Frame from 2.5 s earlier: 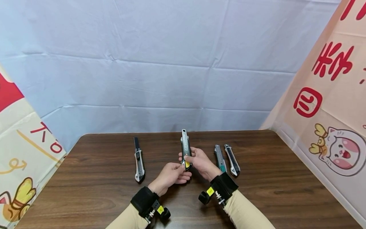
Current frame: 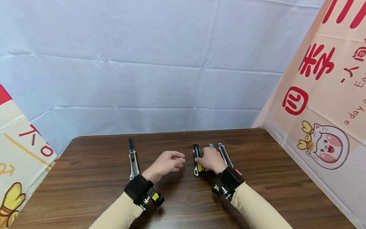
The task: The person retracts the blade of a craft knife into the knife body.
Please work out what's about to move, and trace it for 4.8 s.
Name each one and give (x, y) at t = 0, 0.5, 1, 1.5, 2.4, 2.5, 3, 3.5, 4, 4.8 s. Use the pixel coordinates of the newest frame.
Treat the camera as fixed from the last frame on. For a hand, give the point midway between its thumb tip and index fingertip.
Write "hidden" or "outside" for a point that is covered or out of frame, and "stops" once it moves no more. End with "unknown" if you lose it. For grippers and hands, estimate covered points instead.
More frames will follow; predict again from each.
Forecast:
silver craft knife with black grip: (133, 163) (133, 163) (133, 163) (133, 163) (132, 160) (132, 160) (146, 158) (168, 158) (173, 160) (179, 159)
left hand: (187, 157) (158, 150) (134, 157) (137, 160) (138, 161) (138, 159) (152, 158) (172, 161) (179, 162) (180, 166)
right hand: (201, 158) (189, 153) (169, 157) (168, 158) (169, 158) (169, 158) (172, 157) (178, 153) (178, 155) (183, 149)

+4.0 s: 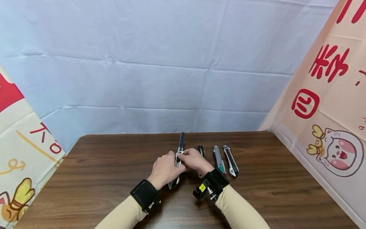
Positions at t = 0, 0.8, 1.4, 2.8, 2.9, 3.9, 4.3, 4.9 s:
silver craft knife with black grip: (178, 162) (184, 160) (183, 158) (184, 160) (184, 159) (183, 161) (183, 161) (184, 158)
left hand: (183, 164) (185, 167) (188, 170) stops
right hand: (183, 157) (187, 151) (186, 147) (185, 149) (185, 149) (184, 151) (184, 150) (185, 147)

